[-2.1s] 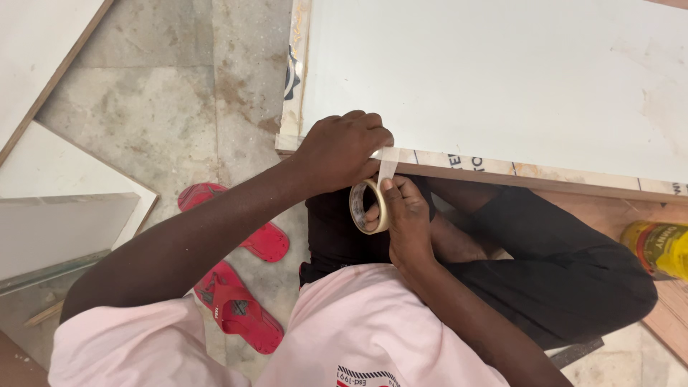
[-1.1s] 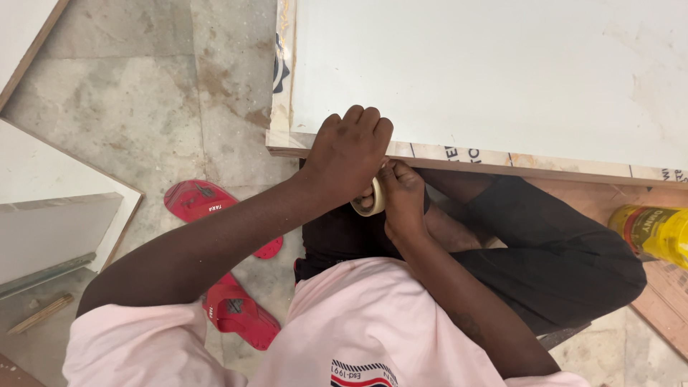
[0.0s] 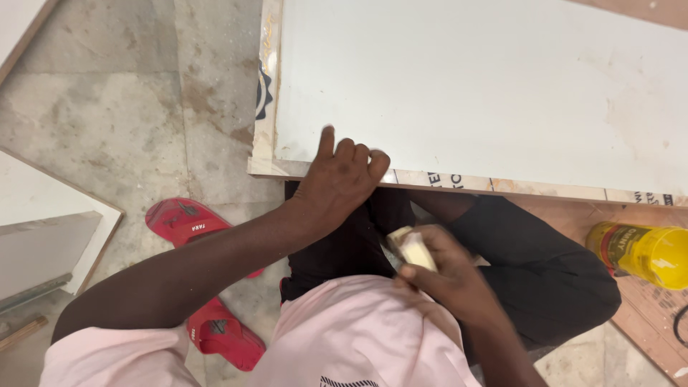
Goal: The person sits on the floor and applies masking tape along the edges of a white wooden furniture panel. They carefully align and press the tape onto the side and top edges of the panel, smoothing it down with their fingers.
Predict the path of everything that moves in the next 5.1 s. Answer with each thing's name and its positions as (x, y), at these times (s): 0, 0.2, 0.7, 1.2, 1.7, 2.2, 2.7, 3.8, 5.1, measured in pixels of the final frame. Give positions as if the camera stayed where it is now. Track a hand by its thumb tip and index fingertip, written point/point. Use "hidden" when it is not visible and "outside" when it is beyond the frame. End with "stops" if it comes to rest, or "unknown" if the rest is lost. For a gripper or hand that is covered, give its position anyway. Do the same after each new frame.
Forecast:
roll of masking tape: (412, 250) (542, 215) (525, 186) (519, 191) (534, 227) (551, 254) (501, 200) (313, 229) (304, 204)
left hand: (354, 177)/(368, 160) (378, 201)/(376, 151) (359, 180)/(353, 178) (369, 191)/(364, 178) (333, 186)/(342, 168) (329, 198)/(329, 193) (362, 211)/(364, 195) (332, 256)/(316, 238) (306, 204)/(305, 181)
right hand: (404, 268)/(405, 246) (505, 227)/(529, 210) (483, 207)/(500, 187) (474, 217)/(497, 193) (495, 257)/(502, 238) (505, 265)/(522, 240) (477, 238)/(490, 195) (318, 224)/(315, 201) (313, 127)/(321, 129)

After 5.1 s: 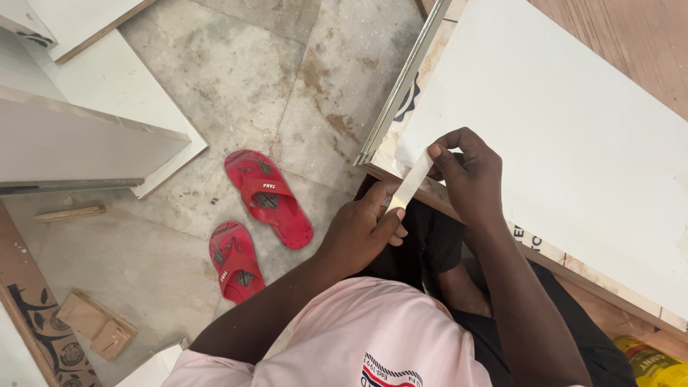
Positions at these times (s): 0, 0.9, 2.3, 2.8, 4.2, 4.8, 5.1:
roll of masking tape: (394, 209) (393, 209) (389, 207) (387, 206) (423, 229) (416, 232) (417, 234)
left hand: (401, 210)/(402, 188) (400, 207)/(402, 198) (403, 179)/(402, 179) (396, 181)/(396, 176) (432, 239)/(427, 200) (428, 231)/(428, 220) (429, 232)/(429, 221)
right hand: (432, 145)/(436, 149) (422, 146)/(427, 156) (400, 177)/(417, 157) (398, 174)/(420, 159) (466, 209)/(477, 208) (456, 147)/(463, 153) (451, 147)/(457, 155)

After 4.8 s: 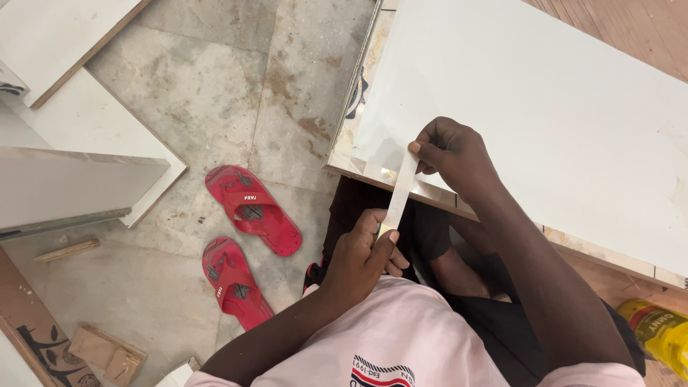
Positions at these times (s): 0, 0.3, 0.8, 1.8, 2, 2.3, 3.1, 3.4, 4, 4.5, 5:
roll of masking tape: (385, 235) (386, 237) (381, 233) (378, 231) (376, 227) (374, 226) (396, 250) (426, 256) (337, 206) (285, 178) (244, 152)
white wooden furniture panel with raised sides: (548, 134) (548, 134) (548, 134) (548, 134) (548, 134) (548, 134) (548, 134) (548, 134) (503, 163) (520, 161) (527, 167)
left hand: (394, 233)/(395, 221) (395, 233)/(397, 222) (388, 230)/(391, 223) (385, 207)/(385, 217) (386, 200)/(388, 208) (385, 194)/(390, 201) (403, 242)/(407, 234) (429, 285)/(433, 243) (335, 188)/(329, 154) (287, 167)/(286, 138) (240, 126)/(244, 113)
right hand: (412, 144)/(420, 149) (407, 145)/(415, 151) (393, 169)/(404, 174) (395, 184)/(397, 172) (392, 193)/(401, 174) (390, 191)/(404, 178) (394, 186)/(410, 159) (489, 224)/(522, 208) (542, 263)/(570, 235) (542, 259)/(569, 237) (556, 263)/(587, 240)

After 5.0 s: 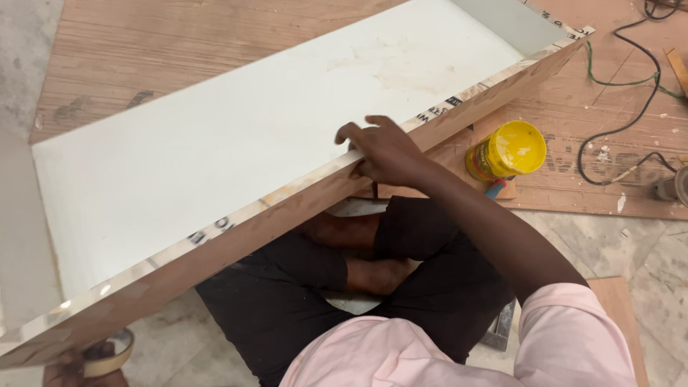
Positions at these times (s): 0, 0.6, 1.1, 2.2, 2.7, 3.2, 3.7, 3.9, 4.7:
roll of masking tape: (105, 354) (64, 356) (93, 353) outside (141, 290) (151, 281) (173, 262) (153, 251) (98, 305)
white wooden furniture panel with raised sides: (274, 140) (267, 140) (235, 139) (224, 163) stops
left hand: (71, 346)/(75, 331) (25, 352)/(19, 333) (63, 349)/(53, 333) outside (204, 303)/(188, 280) (205, 301)/(197, 285) (210, 280)/(207, 288) (202, 268)/(192, 270) (190, 297)/(162, 291)
right hand: (353, 171)/(341, 141) (324, 193)/(315, 163) (347, 210)/(334, 195) (290, 269)/(288, 251) (305, 276)/(302, 257) (304, 278)/(302, 260) (300, 274)/(298, 258) (307, 277)/(300, 256) (296, 263)/(281, 263)

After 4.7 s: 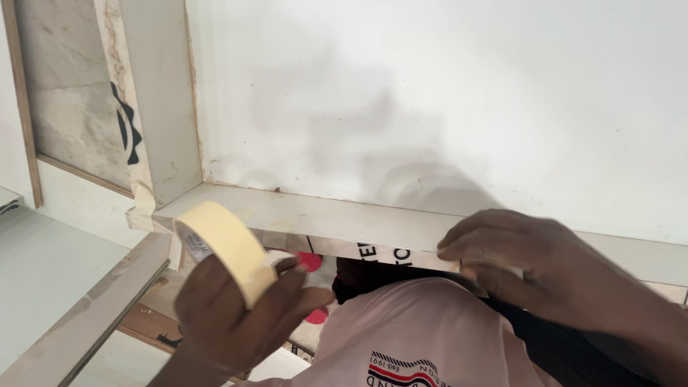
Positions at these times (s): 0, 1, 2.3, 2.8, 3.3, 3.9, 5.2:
roll of masking tape: (224, 252) (312, 226) (313, 201) (263, 301) (367, 264) (423, 262) (405, 264)
left hand: (333, 292)/(301, 262) (361, 265)/(357, 251) (369, 250)/(365, 224) (342, 329)/(317, 294) (378, 288)/(352, 212) (436, 286)/(427, 212) (423, 284)/(428, 230)
right hand: (465, 277)/(442, 256) (443, 282)/(433, 249) (509, 288)/(529, 286) (474, 278)/(477, 255) (478, 260)/(473, 222) (535, 206)/(618, 159) (516, 173)/(602, 153)

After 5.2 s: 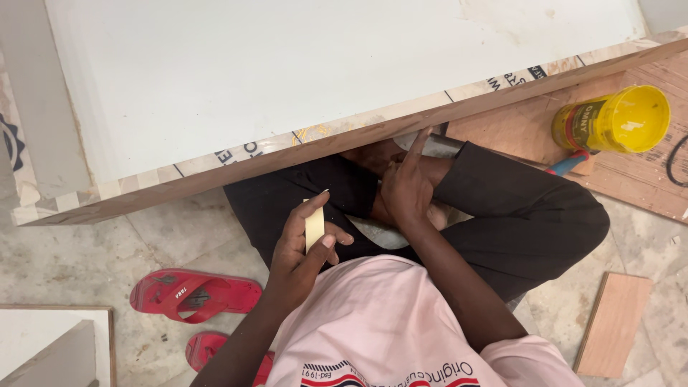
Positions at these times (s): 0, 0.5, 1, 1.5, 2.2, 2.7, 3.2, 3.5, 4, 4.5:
roll of masking tape: (314, 226) (318, 226) (322, 223) (322, 218) (308, 225) (312, 232) (317, 243) (324, 244) (319, 243) (310, 246)
left hand: (331, 236)/(325, 196) (334, 237)/(331, 199) (336, 233)/(333, 193) (336, 235)/(296, 177) (319, 239)/(287, 193) (312, 231)/(322, 222) (333, 240)/(330, 226) (339, 244)/(340, 229) (321, 223)/(321, 228) (307, 215)/(309, 224)
right hand: (395, 165)/(434, 131) (399, 153)/(426, 120) (398, 162)/(427, 125) (378, 188)/(388, 163) (322, 211)/(320, 181) (339, 204)/(327, 168) (344, 208)/(339, 177) (346, 200)/(355, 169) (311, 149)/(320, 117) (296, 147)/(300, 117)

